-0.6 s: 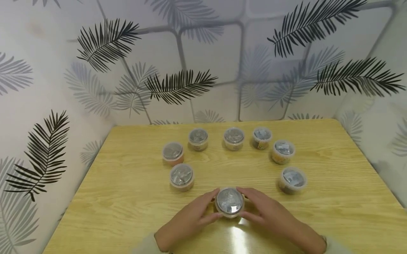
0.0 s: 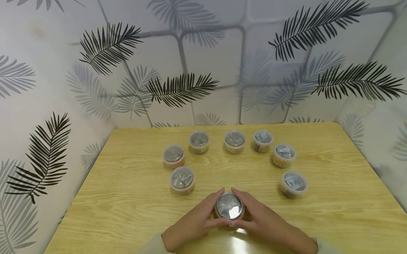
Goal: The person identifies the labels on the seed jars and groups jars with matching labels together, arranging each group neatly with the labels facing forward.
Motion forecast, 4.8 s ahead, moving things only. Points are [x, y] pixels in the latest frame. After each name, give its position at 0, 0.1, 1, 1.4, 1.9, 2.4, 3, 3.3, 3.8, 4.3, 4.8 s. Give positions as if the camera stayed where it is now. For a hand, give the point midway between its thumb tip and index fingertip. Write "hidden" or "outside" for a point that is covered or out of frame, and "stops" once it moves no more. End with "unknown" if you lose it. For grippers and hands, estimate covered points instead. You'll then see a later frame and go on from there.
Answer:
seed jar with orange-red label: [230, 208] [230, 208] [229, 198] [230, 189] [230, 186] [231, 187] [231, 187] [232, 185] [230, 185] [231, 187] [232, 183]
left hand: [225, 197] [225, 197] [224, 189] [220, 180] [220, 178] [222, 179] [224, 179] [221, 176] [222, 177] [225, 178] [222, 175]
right hand: [231, 199] [231, 199] [232, 190] [235, 181] [238, 178] [237, 179] [236, 179] [240, 176] [239, 176] [237, 178] [242, 174]

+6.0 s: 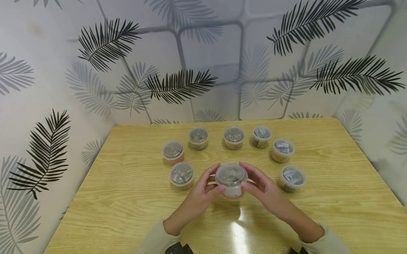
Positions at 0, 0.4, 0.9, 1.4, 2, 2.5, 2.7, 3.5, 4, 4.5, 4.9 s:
seed jar with orange-red label: [231, 179] [231, 179] [230, 183] [232, 181] [231, 182] [233, 181] [233, 181] [235, 181] [270, 165] [327, 151] [340, 157]
left hand: [222, 171] [220, 170] [225, 174] [222, 171] [224, 173] [224, 172] [223, 172] [225, 174] [196, 165] [188, 166] [187, 167]
right hand: [240, 170] [241, 169] [237, 173] [240, 170] [237, 172] [239, 173] [240, 172] [238, 174] [272, 159] [325, 147] [336, 151]

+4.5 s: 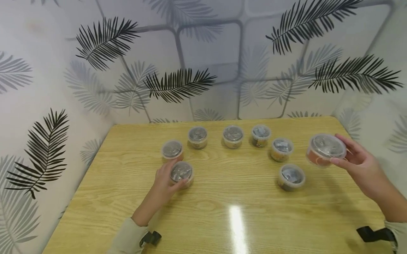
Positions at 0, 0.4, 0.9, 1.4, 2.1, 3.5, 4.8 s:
seed jar with orange-red label: [326, 150] [339, 156] [341, 158] stops
seed jar with orange-red label: [182, 174] [181, 175] [183, 176] [183, 177] [183, 177] [230, 183] [228, 181]
right hand: [324, 146] [335, 150] [338, 153] [339, 153] [347, 141] [238, 172] [234, 174]

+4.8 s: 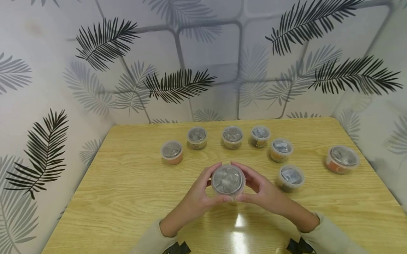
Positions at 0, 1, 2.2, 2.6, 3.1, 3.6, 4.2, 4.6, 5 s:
left hand: [225, 176] [222, 171] [219, 168] [221, 170] [221, 170] [218, 167] [223, 171] [222, 169] [219, 167]
right hand: [234, 174] [237, 170] [239, 167] [236, 169] [235, 170] [240, 165] [234, 171] [236, 169] [240, 165]

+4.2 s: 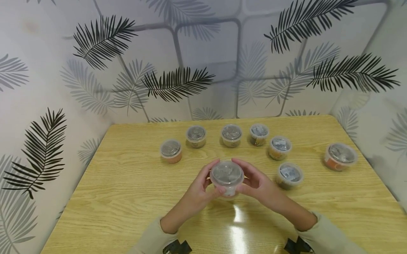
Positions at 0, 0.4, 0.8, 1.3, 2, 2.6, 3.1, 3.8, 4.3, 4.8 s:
seed jar with orange-red label: [227, 178] [227, 176] [228, 173] [228, 177] [230, 176] [230, 174] [235, 172] [272, 161] [315, 150] [313, 153]
left hand: [222, 169] [221, 168] [218, 165] [222, 169] [222, 168] [222, 167] [228, 167] [249, 157] [281, 170] [287, 166]
right hand: [234, 169] [235, 168] [239, 164] [235, 167] [236, 167] [237, 167] [238, 166] [274, 155] [315, 145] [313, 149]

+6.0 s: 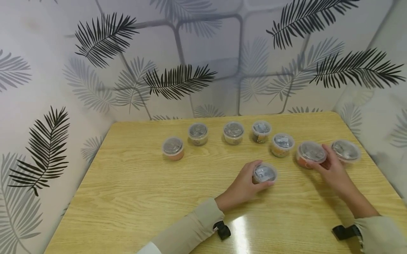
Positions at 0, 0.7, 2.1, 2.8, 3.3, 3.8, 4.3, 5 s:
seed jar with black and yellow label: [265, 176] [250, 176] [246, 162] [243, 163] stops
left hand: [263, 167] [250, 167] [244, 153] [238, 155] stops
right hand: [309, 150] [318, 152] [249, 156] stops

